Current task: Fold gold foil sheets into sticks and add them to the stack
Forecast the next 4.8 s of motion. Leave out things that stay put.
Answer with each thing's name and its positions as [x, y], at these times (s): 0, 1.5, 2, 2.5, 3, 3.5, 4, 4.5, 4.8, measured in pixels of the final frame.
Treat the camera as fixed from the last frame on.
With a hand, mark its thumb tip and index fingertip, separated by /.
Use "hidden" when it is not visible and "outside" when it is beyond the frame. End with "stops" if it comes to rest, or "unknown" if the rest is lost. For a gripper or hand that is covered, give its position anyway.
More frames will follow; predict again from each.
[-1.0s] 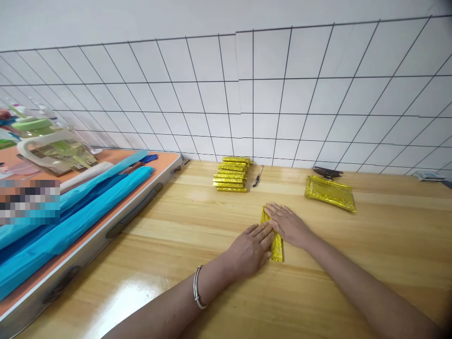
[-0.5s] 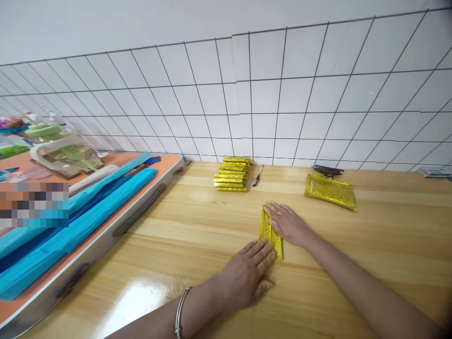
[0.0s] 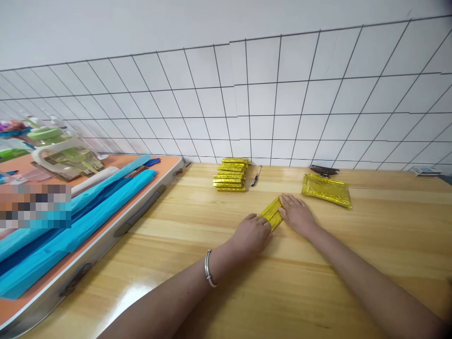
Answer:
folded gold foil sheet: [270, 218] [281, 207] [284, 208] [282, 209] [277, 211] stops
left hand: [276, 235]/[270, 233] [291, 221]/[284, 200] [284, 233]/[279, 207] [284, 230]/[276, 208] [275, 243]/[278, 225] [281, 222]/[284, 206] [280, 222]/[279, 205] stops
right hand: [280, 209]/[280, 198] [280, 212]/[281, 199] [296, 213]/[295, 198] [294, 219]/[290, 204] [291, 219]/[279, 213] [284, 220]/[279, 211] [283, 221]/[280, 207] stops

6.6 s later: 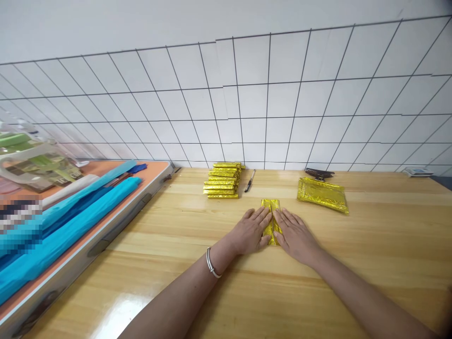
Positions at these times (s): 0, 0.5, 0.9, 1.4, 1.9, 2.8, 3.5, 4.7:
left hand: [271, 238]/[275, 215] [270, 238]/[278, 218] [270, 239]/[278, 218] [270, 238]/[278, 220] [280, 239]/[278, 221] [280, 238]/[278, 218] [283, 245]/[278, 219] [270, 236]/[268, 215]
right hand: [278, 232]/[275, 213] [278, 233]/[276, 211] [277, 233]/[276, 212] [288, 270]/[282, 242] [292, 275]/[283, 247] [273, 212]/[273, 199] [269, 214]/[261, 205] [268, 217]/[261, 205]

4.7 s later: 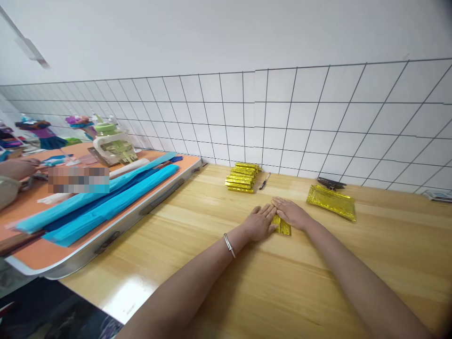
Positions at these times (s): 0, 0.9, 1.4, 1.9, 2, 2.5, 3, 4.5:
left hand: [278, 226]/[278, 209] [267, 258]/[276, 235] [277, 255]/[287, 232] [277, 255]/[285, 231] [276, 254]/[285, 231] [275, 249]/[285, 230] [285, 231]/[296, 217] [286, 266]/[297, 234]

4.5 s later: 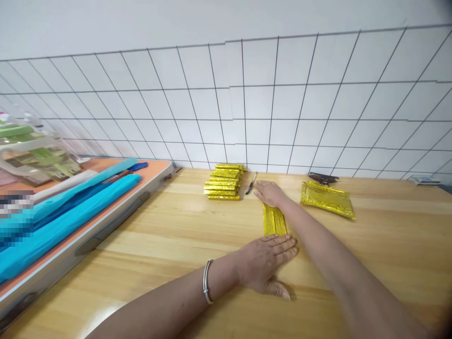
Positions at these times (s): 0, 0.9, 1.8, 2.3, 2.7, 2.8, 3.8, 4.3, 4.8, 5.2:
left hand: [292, 305]/[300, 251] [292, 307]/[299, 252] [273, 279]/[291, 249] [274, 278]/[291, 250] [274, 278]/[290, 250] [275, 274]/[290, 250] [261, 240]/[281, 233] [265, 241]/[271, 243] unknown
right hand: [255, 193]/[254, 185] [267, 224]/[258, 210] [267, 222]/[257, 209] [263, 198]/[258, 188] [285, 221]/[275, 212] [291, 235]/[280, 224] [296, 238]/[281, 232] [294, 233]/[280, 228] [294, 258]/[282, 231] [291, 248]/[284, 243]

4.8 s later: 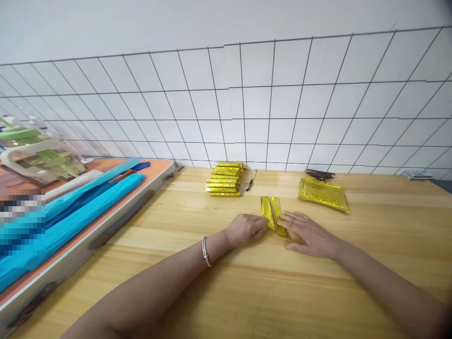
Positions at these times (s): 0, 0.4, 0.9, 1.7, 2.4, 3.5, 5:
right hand: [291, 247]/[280, 223] [289, 238]/[282, 234] [288, 238]/[283, 237] [287, 230]/[287, 235] [286, 229]/[287, 233] [285, 230]/[289, 230] [283, 253]/[274, 236]

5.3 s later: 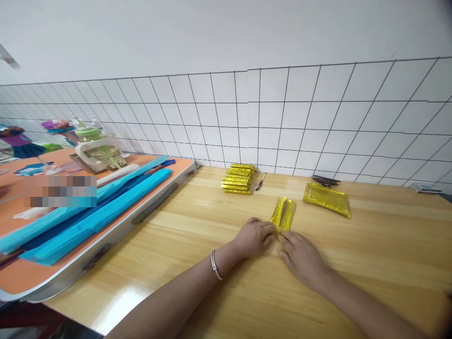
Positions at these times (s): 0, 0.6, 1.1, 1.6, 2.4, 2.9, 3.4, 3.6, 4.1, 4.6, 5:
folded gold foil sheet: [283, 215] [289, 227] [276, 226] [280, 226] [279, 225] [277, 225] [277, 227] [276, 226] [274, 224] [274, 221] [274, 220]
left hand: [273, 236]/[276, 234] [278, 244]/[280, 232] [270, 215]/[277, 213] [272, 224]/[280, 211] [263, 218]/[270, 209] [268, 213]/[268, 214] [267, 214]/[272, 210] [267, 214]/[272, 210] [265, 215]/[272, 211] [266, 223]/[274, 212] [269, 234]/[275, 231]
right hand: [281, 252]/[276, 236] [301, 220]/[296, 209] [299, 264]/[289, 252] [292, 215]/[283, 208] [285, 213]/[275, 205] [287, 213]/[276, 206] [286, 213]/[274, 204] [286, 213]/[273, 206] [286, 212]/[275, 206] [283, 212]/[274, 204] [277, 213]/[273, 202]

